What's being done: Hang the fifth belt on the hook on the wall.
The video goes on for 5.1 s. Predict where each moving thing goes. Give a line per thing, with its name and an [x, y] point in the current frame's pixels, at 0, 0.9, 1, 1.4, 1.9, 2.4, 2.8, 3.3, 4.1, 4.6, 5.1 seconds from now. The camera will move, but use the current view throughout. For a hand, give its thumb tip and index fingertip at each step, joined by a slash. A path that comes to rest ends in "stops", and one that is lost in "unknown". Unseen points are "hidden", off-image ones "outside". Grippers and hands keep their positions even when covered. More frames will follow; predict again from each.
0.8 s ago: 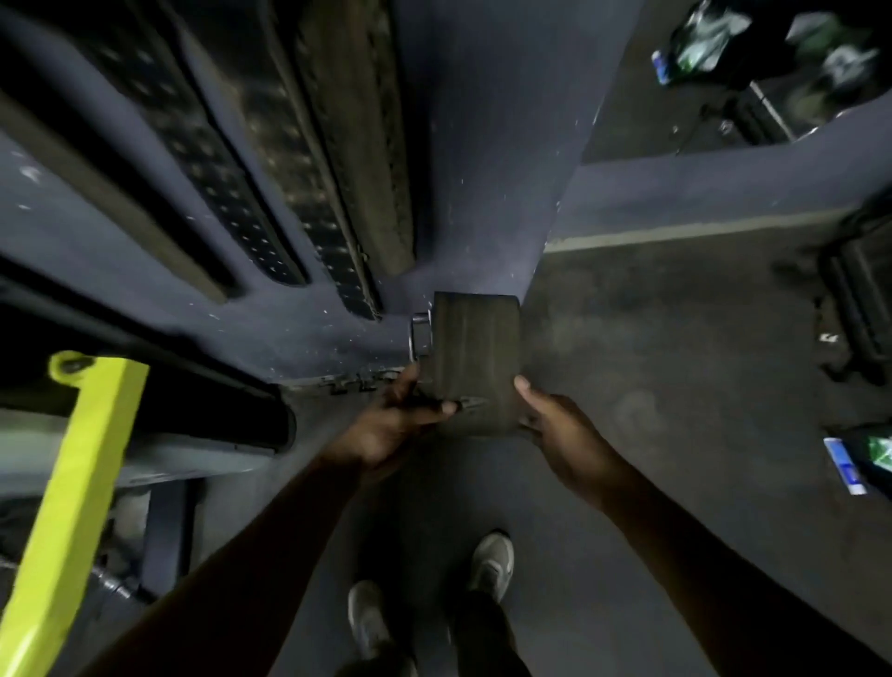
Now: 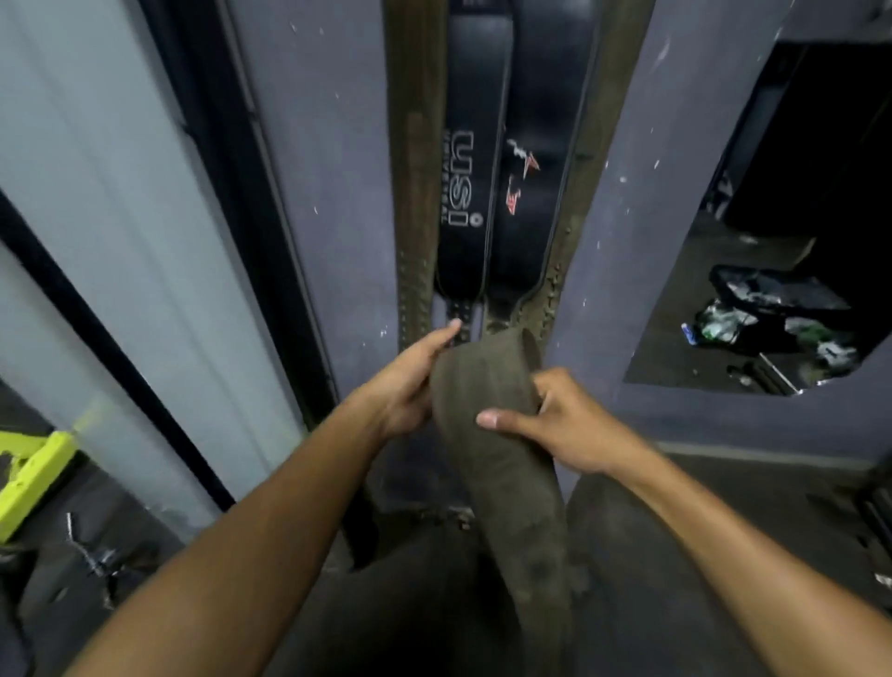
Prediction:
olive green weightlifting belt: [513, 482] [453, 389] [439, 390] [441, 405] [444, 392] [444, 287] [493, 267] [528, 302] [495, 404] [514, 384] [508, 367]
left hand: [459, 325]/[492, 363] [435, 297]/[453, 305] [407, 260]/[437, 267] [411, 245]/[424, 239] [432, 164]/[431, 173] [465, 100]/[489, 117] [493, 278]/[508, 272] [508, 424]/[517, 402] [475, 48]/[504, 89] outside/[559, 12] outside
right hand: [480, 414]/[473, 397] [486, 269]/[475, 262] [470, 273]/[462, 260] [461, 241]/[449, 253] [474, 196]/[469, 219] outside outside outside [509, 44]/[487, 110] [536, 213]/[520, 214] [505, 378]/[496, 371]

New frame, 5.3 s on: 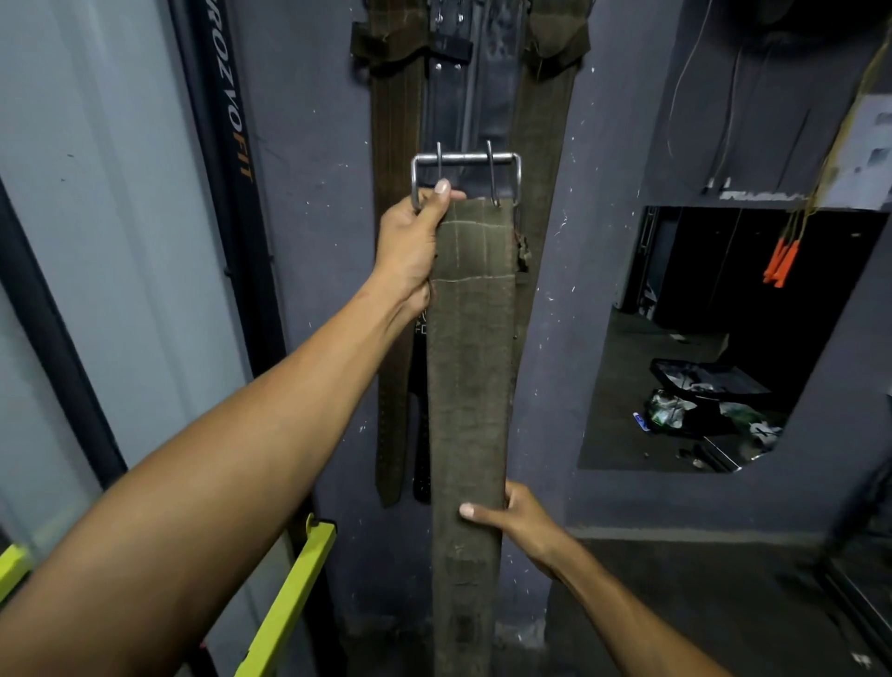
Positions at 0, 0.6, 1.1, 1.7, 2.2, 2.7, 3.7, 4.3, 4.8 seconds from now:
olive green weightlifting belt: [468, 433] [463, 433] [448, 400] [432, 281] [368, 188] [346, 174] [355, 204] [354, 235] [361, 248]
left hand: [449, 193]/[463, 208] [448, 206]/[464, 221] [435, 211]/[448, 227] [415, 133]/[382, 91] [335, 2]/outside outside [327, 84]/[342, 86] [335, 213]/[355, 216] [345, 289]/[367, 293]
right hand: [459, 508]/[462, 485] [469, 367]/[459, 361] [484, 220]/[481, 246] [449, 114]/[444, 143] outside outside [348, 76]/[345, 85] [355, 196]/[349, 205] [369, 286]/[360, 288]

